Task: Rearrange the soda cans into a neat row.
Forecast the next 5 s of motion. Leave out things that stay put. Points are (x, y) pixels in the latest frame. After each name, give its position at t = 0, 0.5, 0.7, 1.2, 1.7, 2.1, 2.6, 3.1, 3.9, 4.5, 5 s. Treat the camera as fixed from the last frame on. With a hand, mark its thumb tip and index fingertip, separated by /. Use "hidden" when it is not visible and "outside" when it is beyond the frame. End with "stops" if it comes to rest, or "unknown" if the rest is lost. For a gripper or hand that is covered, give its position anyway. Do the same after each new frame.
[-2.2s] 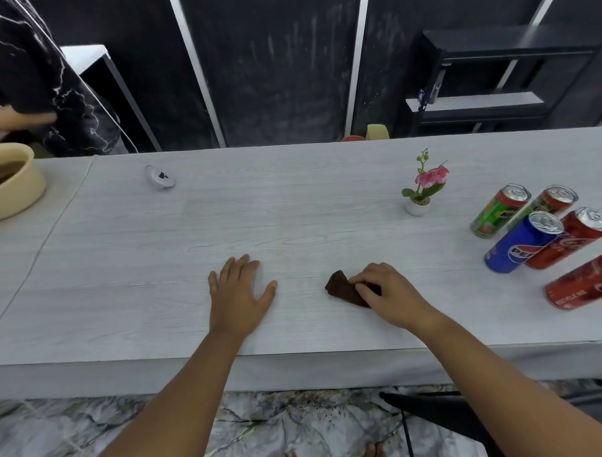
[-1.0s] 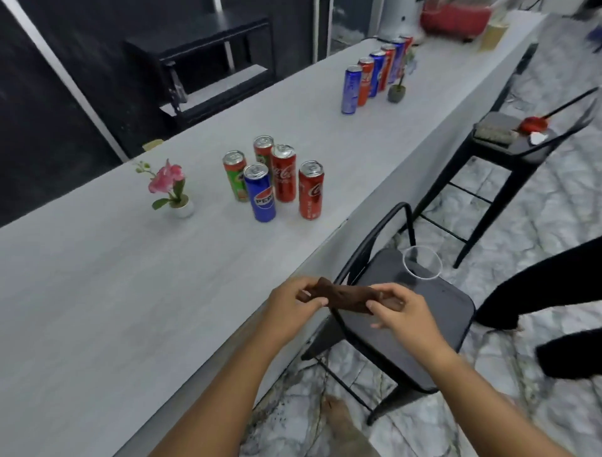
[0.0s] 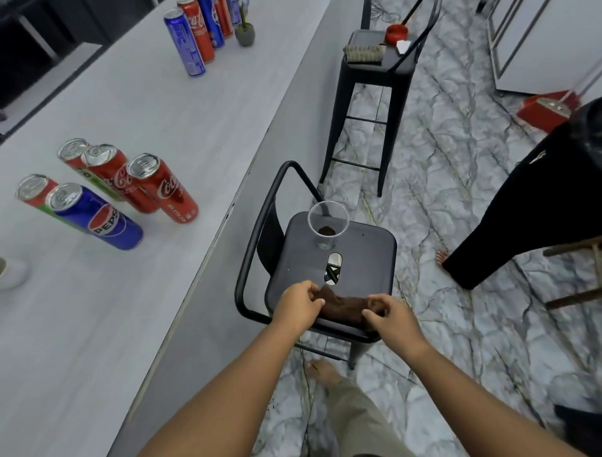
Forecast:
brown rag: (346, 308) (327, 313) (317, 315) (286, 323) hidden hidden hidden hidden hidden hidden hidden
blue Pepsi can: (97, 217) (97, 217) (97, 217) (97, 217) (97, 215) (59, 262) outside outside outside outside outside
red Coca-Cola can: (165, 188) (165, 188) (165, 188) (165, 188) (165, 187) (125, 218) outside outside outside outside outside
left hand: (322, 299)/(317, 291) (249, 301)/(244, 282) (189, 313)/(178, 295) (119, 280)/(93, 269) (133, 224)/(89, 217) (96, 269)/(50, 270) outside outside outside outside (67, 329)/(41, 322)
right hand: (365, 312)/(367, 301) (279, 302)/(279, 275) (227, 299)/(226, 266) (162, 235)/(174, 191) (167, 218)/(165, 188) (128, 254)/(130, 216) outside outside outside outside (113, 278)/(116, 249)

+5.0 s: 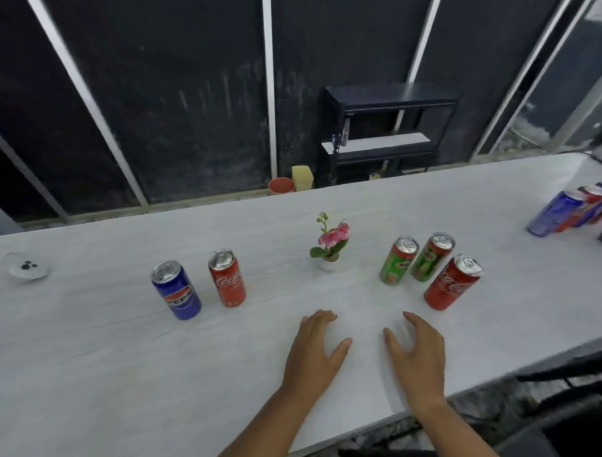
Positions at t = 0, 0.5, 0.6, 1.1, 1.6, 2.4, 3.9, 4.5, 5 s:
red Coca-Cola can: (452, 282) (451, 282) (450, 281) (399, 289) (312, 289) (276, 272) stops
green Milo can: (399, 260) (400, 260) (401, 259) (358, 291) (232, 331) (132, 301) stops
left hand: (349, 339)/(337, 315) (410, 283)/(381, 256) (410, 279)/(389, 257) (368, 311)/(349, 288) (248, 351)/(225, 327) (150, 319)/(131, 303) (149, 346)/(115, 328) (281, 378)/(264, 339) (283, 374)/(268, 335)
right hand: (387, 332)/(405, 316) (431, 295)/(460, 286) (434, 292)/(460, 287) (389, 308)/(408, 293) (301, 317)/(315, 292) (264, 297)/(282, 275) (276, 312)/(298, 278) (393, 317)/(419, 300) (420, 271)/(437, 263)

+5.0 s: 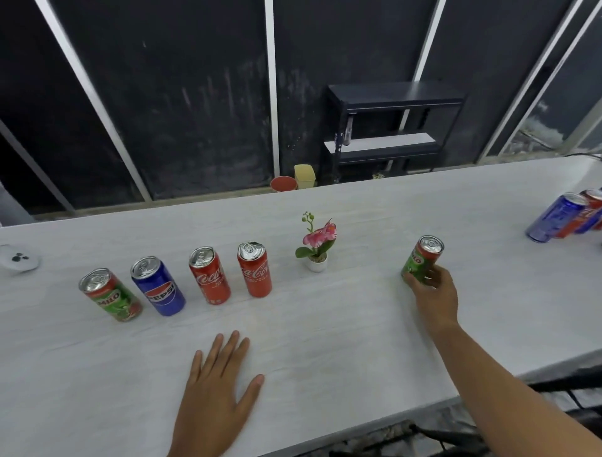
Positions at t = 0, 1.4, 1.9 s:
green Milo can: (422, 259) (299, 263) (303, 262)
left hand: (257, 376)/(245, 336) (226, 392)/(222, 358) (227, 392)/(221, 358)
right hand: (405, 274)/(423, 266) (290, 284)/(302, 266) (294, 282)/(304, 266)

